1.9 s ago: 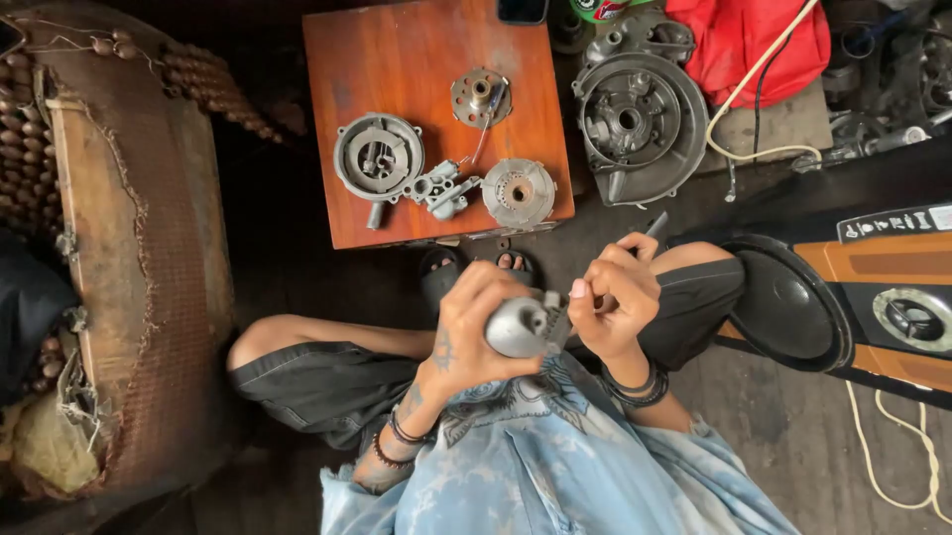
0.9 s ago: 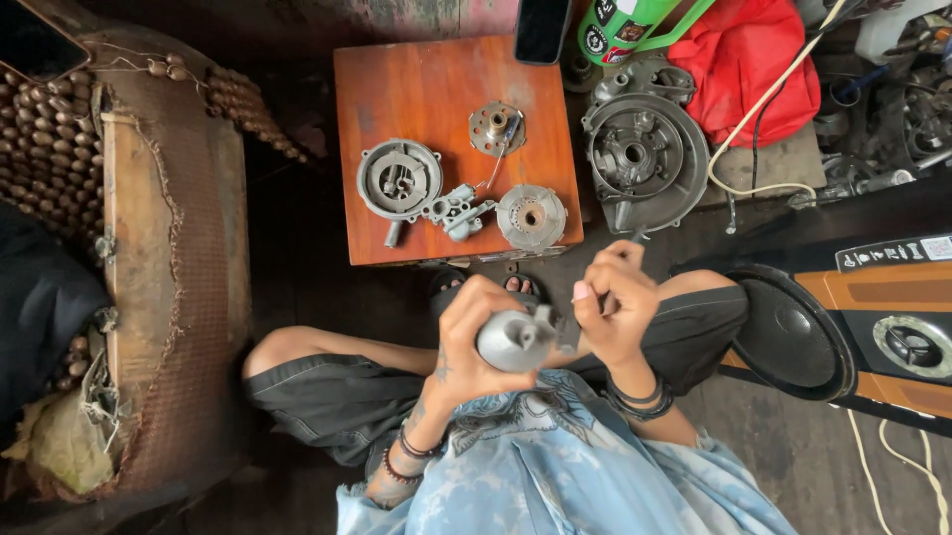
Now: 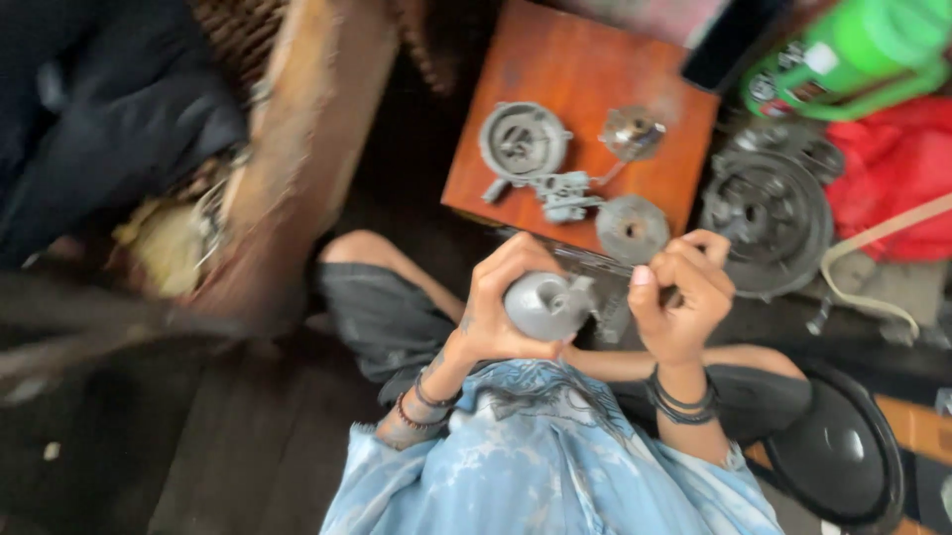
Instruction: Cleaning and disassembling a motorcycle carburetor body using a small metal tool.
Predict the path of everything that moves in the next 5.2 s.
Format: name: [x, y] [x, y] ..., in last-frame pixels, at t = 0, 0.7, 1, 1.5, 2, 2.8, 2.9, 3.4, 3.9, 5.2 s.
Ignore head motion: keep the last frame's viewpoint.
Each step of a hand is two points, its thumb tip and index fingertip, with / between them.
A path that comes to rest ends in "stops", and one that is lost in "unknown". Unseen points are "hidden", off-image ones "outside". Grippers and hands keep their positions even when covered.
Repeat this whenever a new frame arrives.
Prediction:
silver metal carburetor body: [547, 305] [513, 293] [517, 289] [537, 302] [534, 290] [535, 294] [543, 300] [558, 305] [540, 289] [583, 320]
small dark wire brush: [652, 299] [614, 276] [615, 274] [634, 274] [634, 271] [640, 278] [645, 274] [656, 279] [640, 276] [688, 308]
left hand: [579, 336]/[562, 282] [540, 324]/[524, 265] [550, 315]/[525, 262] [566, 336]/[547, 278] [567, 322]/[544, 262] [568, 324]/[545, 271] [573, 332]/[554, 278] [587, 344]/[577, 282] [570, 324]/[553, 264] [615, 365]/[606, 299]
right hand: [638, 262]/[661, 304] [601, 248]/[624, 287] [601, 242]/[624, 286] [619, 236]/[635, 279] [625, 234]/[639, 279] [626, 250]/[642, 291] [633, 244]/[647, 289] [648, 237]/[664, 293] [622, 248]/[641, 298] [681, 268]/[697, 324]

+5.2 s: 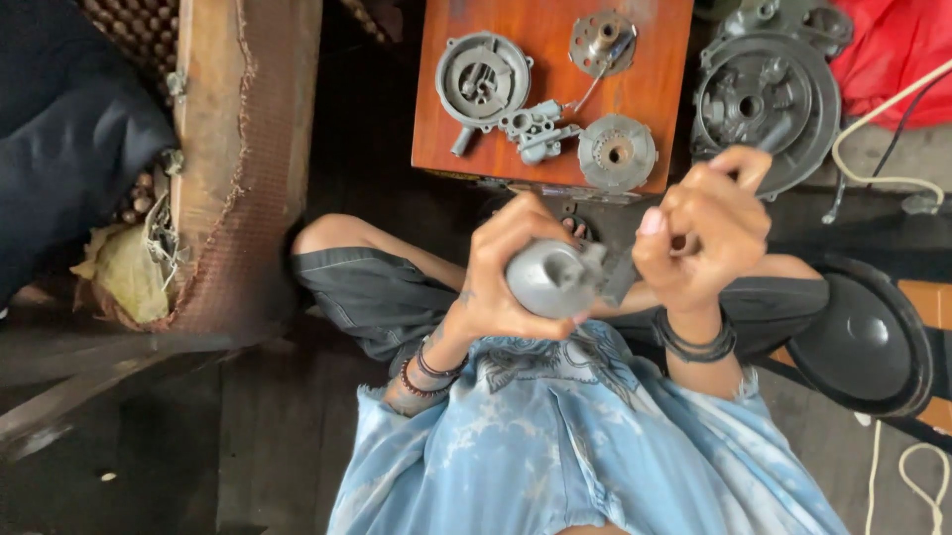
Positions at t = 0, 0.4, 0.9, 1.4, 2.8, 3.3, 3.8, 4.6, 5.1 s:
silver metal carburetor body: [553, 278] [558, 281] [535, 269] [544, 246] [552, 249] stops
small dark wire brush: [666, 242] [669, 231] [681, 243] [637, 263] stops
left hand: [593, 320]/[575, 250] [596, 318]/[579, 253] [570, 297]/[544, 238] [581, 274]/[548, 219] [585, 260]/[551, 222] [597, 271]/[565, 228] [593, 268]/[566, 226] [592, 275]/[559, 220] [586, 266]/[566, 224]
right hand: [651, 201]/[680, 256] [649, 198]/[676, 255] [693, 198]/[671, 225] [628, 256]/[626, 249] [603, 247]/[608, 241] [615, 253]/[620, 248] stops

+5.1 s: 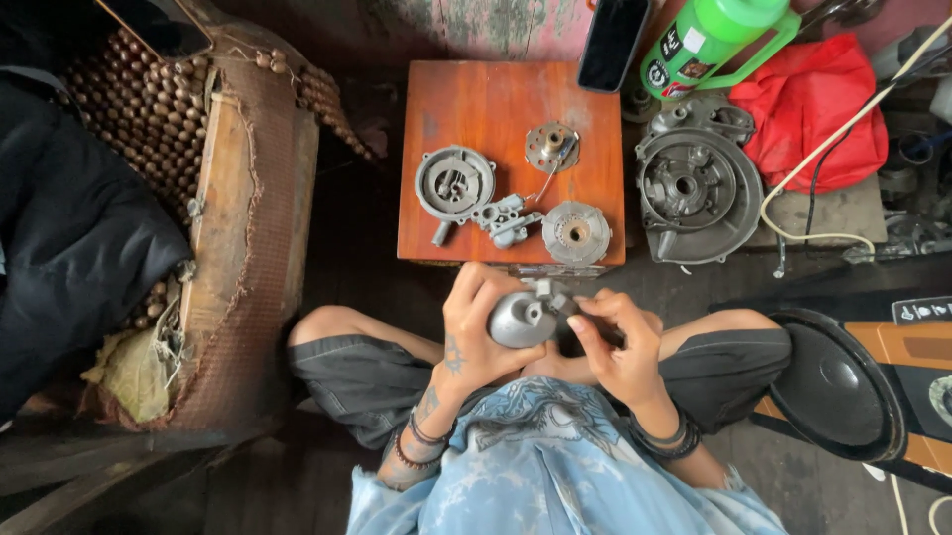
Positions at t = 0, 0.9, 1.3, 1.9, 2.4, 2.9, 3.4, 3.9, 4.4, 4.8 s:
small dark wire brush: [597, 321] [596, 321] [599, 321] [593, 322] [596, 321] [597, 318] [603, 322] [581, 355] [595, 348] [608, 328]
left hand: [551, 327]/[528, 292] [563, 335]/[537, 299] [576, 341]/[539, 299] [553, 329]/[524, 290] [556, 331]/[533, 293] [561, 330]/[527, 290] [559, 330]/[539, 294] [561, 320]/[540, 294] [567, 330]/[543, 297] [567, 335]/[545, 300]
right hand: [575, 315]/[580, 312] [573, 308]/[576, 306] [576, 308]/[578, 305] [577, 314]/[580, 311] [577, 309]/[578, 308] [578, 310]/[581, 309] [582, 312]/[583, 312] [551, 347]/[556, 341] [565, 336]/[570, 336] [586, 320]/[589, 317]

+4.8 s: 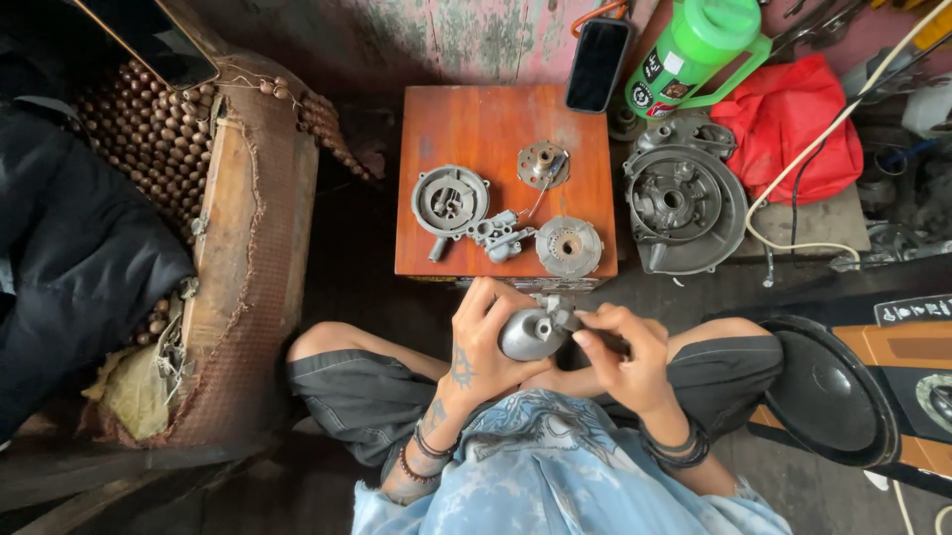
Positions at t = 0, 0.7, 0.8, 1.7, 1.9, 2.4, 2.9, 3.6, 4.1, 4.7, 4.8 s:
silver metal carburetor body: [534, 331] [528, 333] [530, 331] [531, 329] [538, 335] [534, 328] [536, 325] [499, 321] [487, 310] [490, 298] [503, 303]
small dark wire brush: [599, 336] [598, 337] [592, 341] [595, 336] [597, 339] [599, 334] [601, 332] [602, 328] [567, 317] [545, 349] [554, 335]
left hand: [560, 343]/[537, 309] [562, 350]/[534, 311] [560, 341]/[534, 309] [552, 334]/[534, 308] [563, 344]/[543, 313] [558, 338]/[537, 306] [561, 337]/[540, 303] [532, 339]/[499, 292] [445, 282]/[499, 268] [449, 272]/[490, 247] [467, 282]/[512, 257]
right hand: [578, 329]/[581, 326] [579, 331]/[580, 327] [572, 336]/[575, 331] [579, 328]/[580, 325] [575, 328]/[579, 328] [579, 327]/[582, 325] [584, 322]/[585, 321] [587, 319]/[588, 313] [580, 318]/[581, 290] [544, 355]/[539, 327] [559, 334]/[555, 304]

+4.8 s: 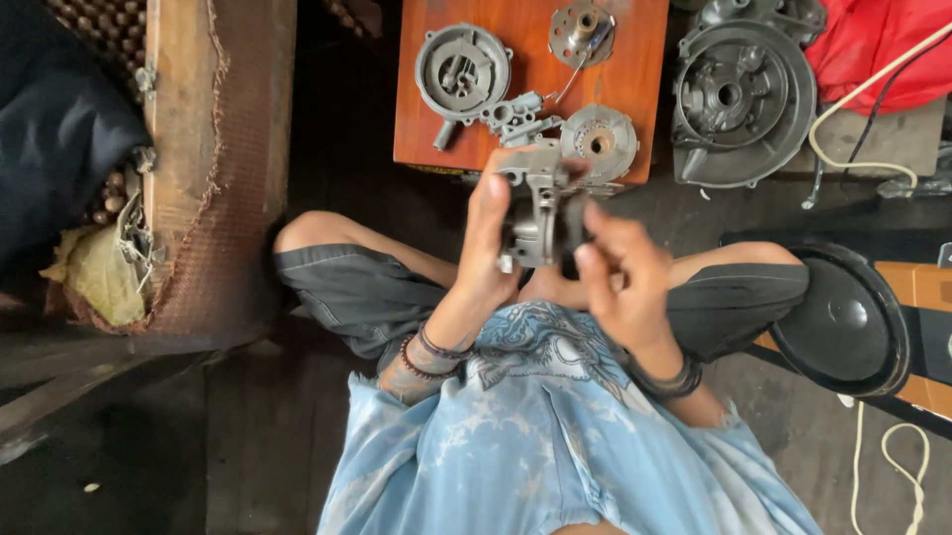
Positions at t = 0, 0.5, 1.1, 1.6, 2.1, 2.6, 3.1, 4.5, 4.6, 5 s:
silver metal carburetor body: [531, 208] [528, 205] [545, 222] [529, 210] [549, 226] [518, 214] [557, 245] [548, 229] [526, 209] [518, 213]
small dark wire brush: [582, 248] [576, 264] [599, 255] [580, 269] [605, 247] [575, 275] [596, 237] [589, 237] [574, 265] [570, 285]
left hand: [490, 179]/[548, 150] [485, 180]/[548, 151] [514, 192]/[563, 171] [486, 181]/[544, 151] [529, 184]/[594, 172] [470, 195]/[550, 159] [542, 290]/[579, 195] [517, 236]/[578, 167] [478, 204]/[552, 148] [456, 178]/[508, 150]
right hand: [586, 247]/[588, 213] [575, 274]/[578, 247] [597, 260]/[602, 234] [578, 279]/[578, 252] [602, 254]/[608, 223] [578, 282]/[577, 254] [599, 249]/[593, 211] [592, 247]/[593, 208] [570, 270]/[570, 238] [570, 298]/[568, 267]

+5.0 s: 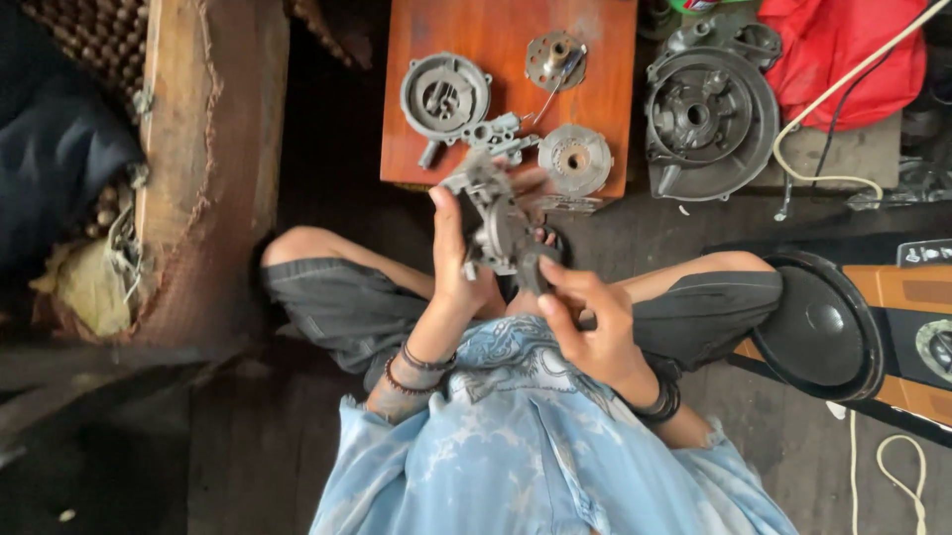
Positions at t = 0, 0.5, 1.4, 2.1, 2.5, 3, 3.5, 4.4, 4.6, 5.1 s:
silver metal carburetor body: [494, 215] [504, 270] [524, 319] [526, 253] [518, 228] [504, 236] [514, 240] [529, 241] [519, 234] [529, 234]
small dark wire brush: [547, 285] [574, 300] [584, 354] [569, 304] [562, 301] [554, 303] [564, 306] [577, 323] [562, 311] [551, 324]
left hand: [433, 182]/[484, 158] [439, 231]/[533, 210] [563, 367]/[500, 277] [558, 293]/[533, 228] [547, 260]/[528, 211] [522, 268]/[511, 216] [541, 274]/[522, 213] [554, 278]/[541, 218] [540, 270]/[525, 213] [489, 250]/[534, 233]
right hand: [548, 298]/[544, 268] [577, 307]/[577, 273] [590, 376]/[582, 373] [569, 316]/[551, 314] [561, 304]/[547, 319] [557, 305]/[537, 321] [564, 303]/[551, 324] [572, 314]/[564, 332] [570, 310]/[554, 329] [567, 324]/[559, 364]

